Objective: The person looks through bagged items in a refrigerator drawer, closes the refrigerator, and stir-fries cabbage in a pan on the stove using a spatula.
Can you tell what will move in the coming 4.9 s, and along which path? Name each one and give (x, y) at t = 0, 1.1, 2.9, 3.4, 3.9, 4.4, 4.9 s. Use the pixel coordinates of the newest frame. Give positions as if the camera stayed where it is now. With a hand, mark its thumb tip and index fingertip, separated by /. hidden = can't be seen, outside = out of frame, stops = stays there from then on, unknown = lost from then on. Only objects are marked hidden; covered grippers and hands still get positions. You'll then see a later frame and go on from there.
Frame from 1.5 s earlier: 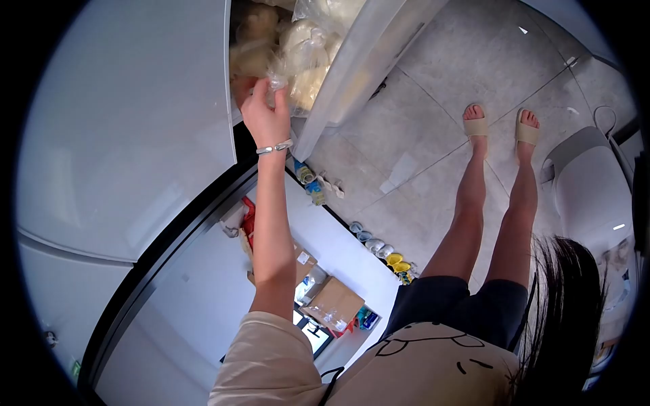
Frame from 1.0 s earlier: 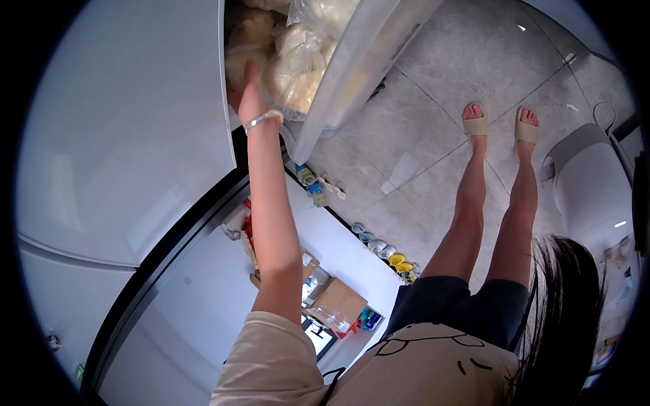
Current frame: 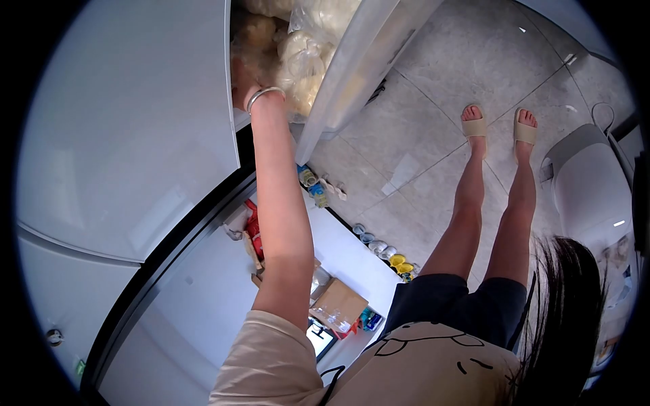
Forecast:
large translucent freezer drawer: (340, 66) (340, 66) (340, 66) (340, 66) (340, 66) (369, 32) (357, 26)
left hand: (238, 57)/(237, 62) (254, 100)/(252, 99) unknown

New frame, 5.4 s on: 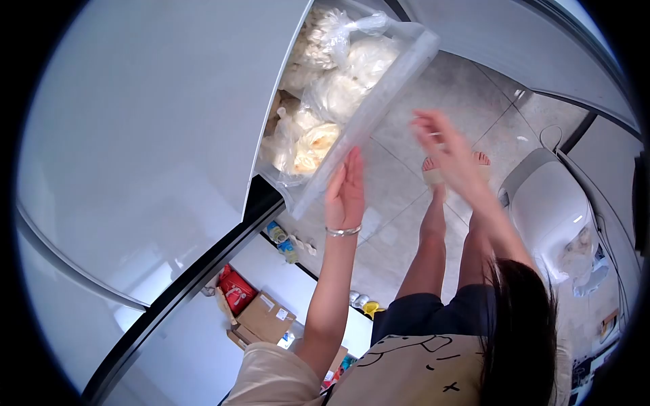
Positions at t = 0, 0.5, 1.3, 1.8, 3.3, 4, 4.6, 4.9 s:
large translucent freezer drawer: (368, 117) (349, 109) (299, 60) (289, 66) (301, 64) stops
small translucent freezer drawer: hidden hidden (379, 67) (379, 67) (382, 91) (382, 88) (371, 63) (374, 70)
left hand: (341, 169)/(341, 148) (310, 182)/(313, 166) (256, 122)/(250, 110) (261, 120)/(261, 110) (352, 120)/(364, 117) (349, 119)/(360, 115) (318, 126)/(335, 104) (338, 153)/(355, 144)
right hand: (422, 131)/(421, 113) (348, 107)/(353, 114) (278, 54)/(284, 64) (279, 62)/(287, 71) (377, 87)/(380, 95) (383, 88)/(381, 98) (359, 76)/(360, 74) (556, 106)/(559, 88)

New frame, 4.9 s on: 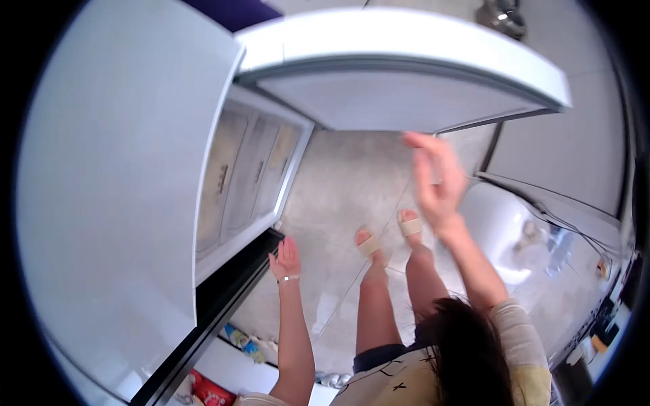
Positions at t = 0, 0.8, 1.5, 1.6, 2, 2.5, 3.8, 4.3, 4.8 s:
white freezer door: (401, 81) (353, 111) (284, 182) (277, 183) (280, 178) (280, 178) hidden hidden hidden
left hand: (267, 253)/(280, 241) (407, 301)/(397, 274) (332, 308)/(278, 306) (309, 294)/(256, 299) (423, 16)/(386, 23) unknown
right hand: (417, 153)/(412, 138) (526, 215)/(554, 174) (440, 315)/(427, 286) (457, 269)/(444, 238) (544, 36)/(530, 24) unknown

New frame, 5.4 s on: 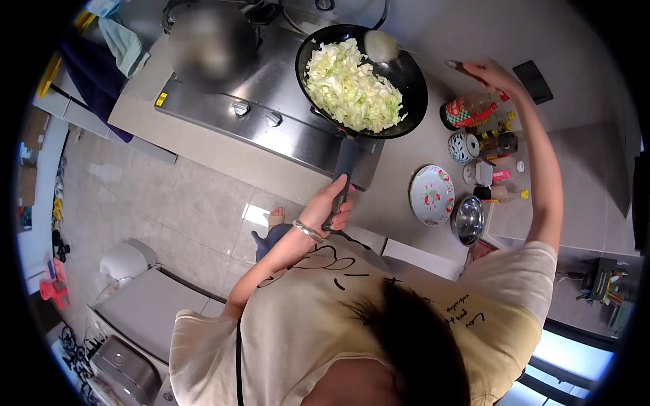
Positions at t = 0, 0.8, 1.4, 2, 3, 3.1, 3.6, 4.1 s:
metal spatula with wooden handle: (435, 61) (447, 156) (393, 110) (408, 116) (412, 110) (404, 105) (426, 146) (406, 101)
right hand: (463, 68)/(459, 72) (491, 206)/(489, 178) (429, 157)/(423, 132) (439, 162)/(438, 138) (440, 159)/(440, 134) (426, 149)/(425, 126) (460, 183)/(457, 160) (439, 143)/(438, 123)

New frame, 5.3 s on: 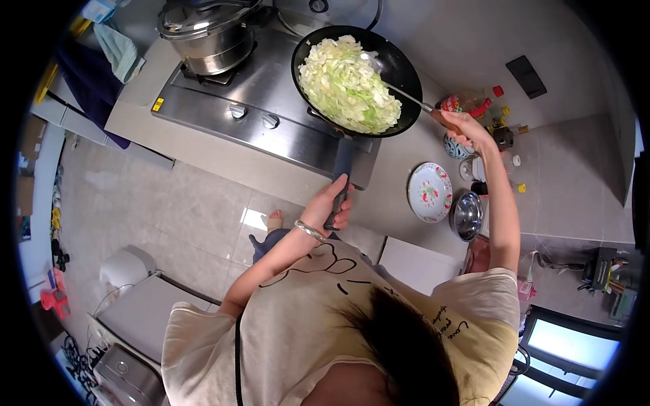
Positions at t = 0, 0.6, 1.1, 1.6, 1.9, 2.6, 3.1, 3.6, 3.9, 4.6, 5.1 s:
metal spatula with wooden handle: (416, 101) (438, 147) (453, 99) (411, 112) (430, 143) (424, 52) (422, 96) (407, 117) (387, 114) (412, 116) (404, 100)
right hand: (445, 112)/(439, 117) (478, 187)/(473, 161) (484, 114)/(482, 112) (438, 143)/(436, 131) (467, 192)/(466, 169) (457, 58)/(453, 58) (479, 132)/(466, 108) (450, 158)/(448, 139) (432, 143)/(431, 127) (465, 155)/(448, 133) (428, 139)/(426, 119)

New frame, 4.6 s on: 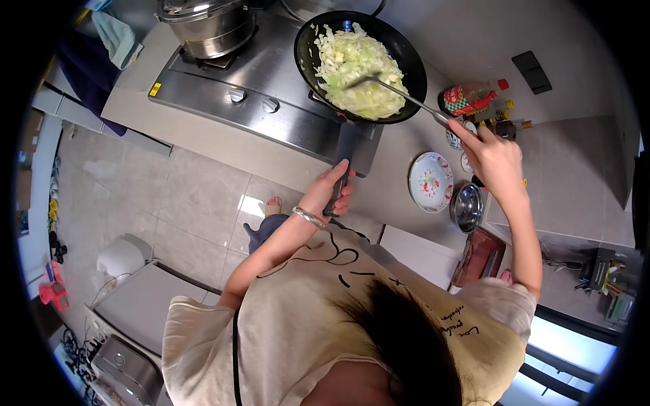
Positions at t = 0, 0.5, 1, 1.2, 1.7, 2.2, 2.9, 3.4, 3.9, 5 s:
metal spatula with wooden handle: (418, 103) (409, 86) (434, 137) (423, 103) (426, 115) (423, 96) (427, 119) (414, 106) (414, 93) (431, 98)
right hand: (472, 145)/(455, 121) (433, 126)/(431, 107) (472, 183)/(466, 159) (455, 150)/(454, 128) (464, 164)/(461, 140) (450, 145)/(451, 124) (465, 158)/(458, 137) (458, 151)/(453, 130) (456, 128)/(454, 112) (469, 135)/(469, 114)

